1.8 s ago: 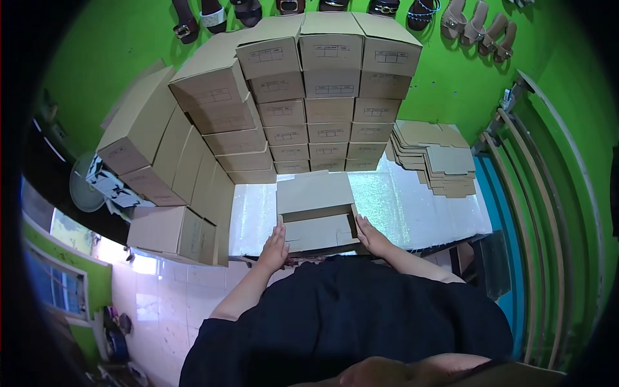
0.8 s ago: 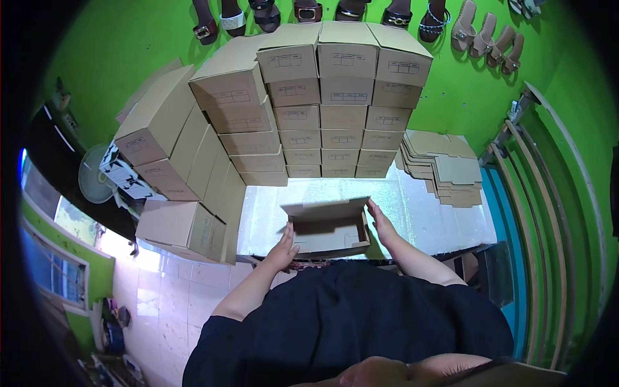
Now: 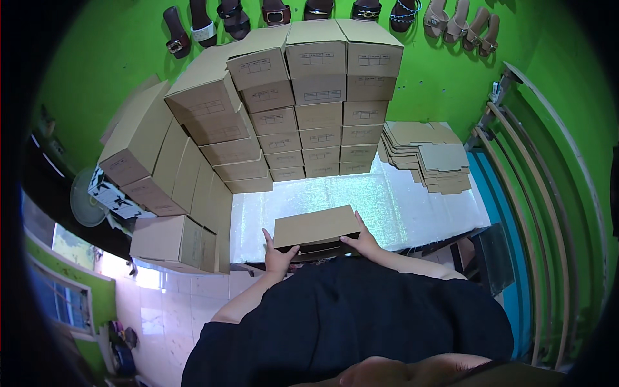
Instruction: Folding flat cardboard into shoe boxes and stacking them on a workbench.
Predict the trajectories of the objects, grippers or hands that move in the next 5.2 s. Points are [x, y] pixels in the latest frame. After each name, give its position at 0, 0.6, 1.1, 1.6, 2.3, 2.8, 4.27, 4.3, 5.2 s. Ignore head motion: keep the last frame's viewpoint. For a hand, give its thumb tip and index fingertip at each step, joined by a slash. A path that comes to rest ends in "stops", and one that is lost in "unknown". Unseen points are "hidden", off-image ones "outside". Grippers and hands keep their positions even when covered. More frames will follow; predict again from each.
brown cardboard shoe box: [316, 232] [313, 231] [313, 232] [310, 231] [281, 228] [238, 242] [146, 243] [146, 242] [147, 238]
left hand: [296, 248]/[259, 230] [295, 250]/[278, 236] [292, 253]/[281, 239] [288, 259]/[279, 238] [274, 261]/[258, 237] [227, 263]/[226, 254] [167, 257]/[137, 257] [167, 257]/[137, 258] [171, 245]/[128, 237]
right hand: [341, 240]/[358, 211] [343, 238]/[351, 219] [345, 244]/[350, 221] [355, 253]/[350, 219] [306, 230]/[281, 214] [271, 224]/[243, 188] [196, 258]/[170, 249] [197, 258]/[171, 249] [336, 200]/[348, 168]

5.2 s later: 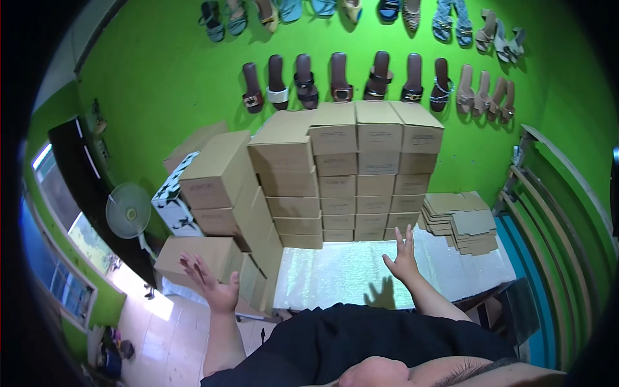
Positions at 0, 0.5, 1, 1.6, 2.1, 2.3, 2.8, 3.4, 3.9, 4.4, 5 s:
foldable cardboard box blank: [463, 211] [463, 211] [463, 211] [462, 208] [459, 211] [459, 213] [458, 213] [458, 212] [459, 214] [460, 214] [460, 235]
left hand: [235, 272]/[193, 254] [332, 257]/[316, 226] [360, 290]/[333, 274] [360, 300]/[334, 275] unknown
right hand: [384, 257]/[397, 229] [444, 249]/[461, 224] [454, 256]/[467, 234] [436, 228]/[448, 215] [431, 218]/[442, 218] [434, 218]/[442, 219] [440, 224]/[446, 221] [452, 232]/[467, 225] [468, 238]/[486, 236] [474, 234]/[477, 237] [468, 256]/[486, 246]

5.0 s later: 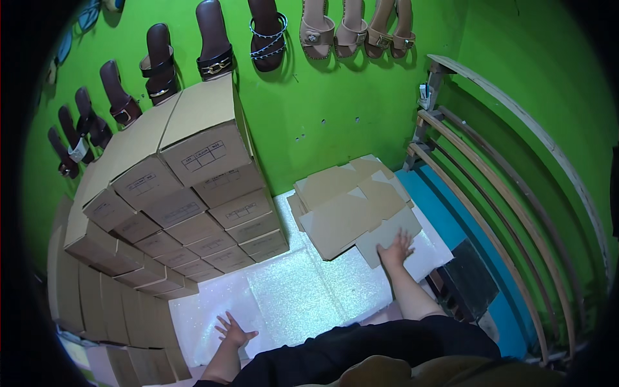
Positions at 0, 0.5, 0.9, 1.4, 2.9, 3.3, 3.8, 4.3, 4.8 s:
foldable cardboard box blank: [361, 221] [360, 219] [360, 218] [366, 223] [379, 289] [301, 382] outside [218, 382] [209, 350]
right hand: [378, 246]/[401, 227] [311, 252]/[318, 221] [303, 236]/[304, 210] [315, 254]/[314, 235] [422, 295]/[411, 278] outside/[300, 377] outside outside [263, 381]/[251, 386]

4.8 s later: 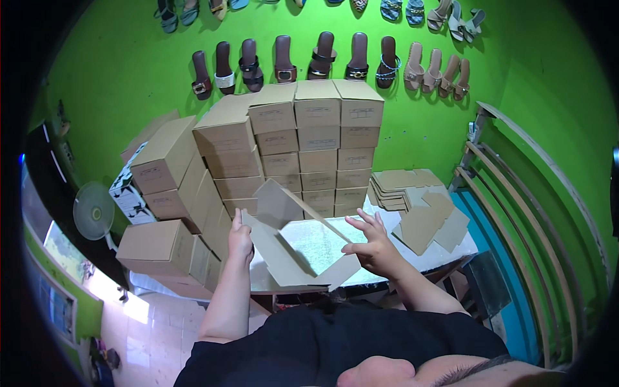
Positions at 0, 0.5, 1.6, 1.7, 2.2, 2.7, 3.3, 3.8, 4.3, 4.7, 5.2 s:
foldable cardboard box blank: [300, 242] [310, 255] [324, 260] [325, 262] [322, 263] [319, 263] [319, 259] [319, 255] [316, 254] [314, 253] [334, 255]
left hand: [252, 229]/[241, 210] [273, 242]/[263, 225] [303, 277]/[282, 263] [300, 275]/[281, 263] [283, 273]/[281, 279] [280, 263]/[282, 261] [276, 262]/[274, 260] [277, 264]/[273, 263] [276, 264]/[270, 261] [275, 265]/[267, 256] [309, 276]/[282, 251]
right hand: [352, 257]/[345, 253] [360, 271]/[348, 265] [351, 246]/[349, 239] [353, 248]/[350, 238] [361, 255]/[365, 233] [357, 276]/[354, 253] [356, 259]/[361, 255] [353, 258]/[360, 248] [346, 247]/[351, 225] [345, 249]/[345, 235] [355, 256]/[354, 236]

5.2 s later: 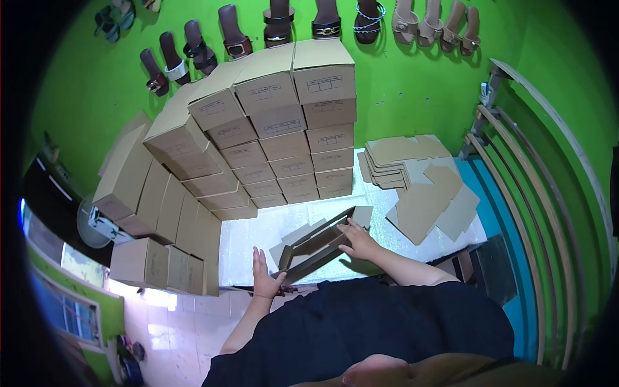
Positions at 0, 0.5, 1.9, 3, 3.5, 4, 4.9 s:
foldable cardboard box blank: [319, 247] [317, 241] [297, 242] stops
flat cardboard box blank: [431, 204] [431, 204] [431, 204] [431, 204] [446, 210] [447, 211] [461, 210]
stack of flat cardboard blanks: [403, 161] [403, 161] [409, 160] [404, 169] [432, 167] [435, 167] [447, 174]
left hand: [289, 274]/[260, 249] [275, 251]/[273, 227] [369, 184]/[350, 177] [367, 181]/[348, 180] [412, 188]/[391, 177] [403, 172]/[380, 167] [409, 214]/[403, 195]
right hand: [341, 248]/[340, 226] [353, 268]/[360, 242] [443, 177]/[456, 171] [436, 185]/[446, 186] [467, 182]/[474, 184] [473, 177]/[479, 178] [440, 224]/[441, 199]

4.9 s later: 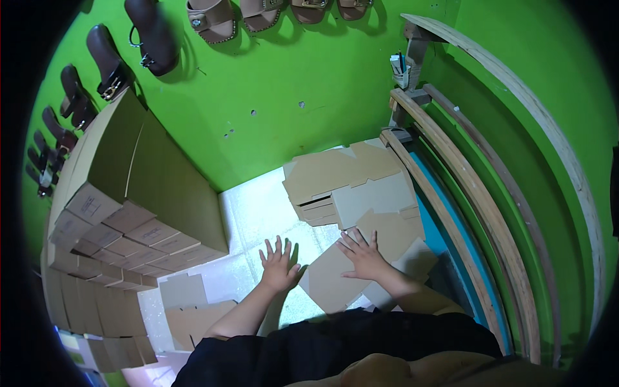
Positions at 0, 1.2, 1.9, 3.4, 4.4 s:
flat cardboard box blank: [366, 261] [358, 191] [353, 195] stops
left hand: [300, 267]/[289, 243] [225, 314]/[212, 299] [164, 344]/[157, 333] [99, 372]/[88, 357] unknown
right hand: [344, 273]/[341, 240] [320, 213]/[330, 199] [241, 312]/[237, 303] [118, 362]/[102, 363] unknown

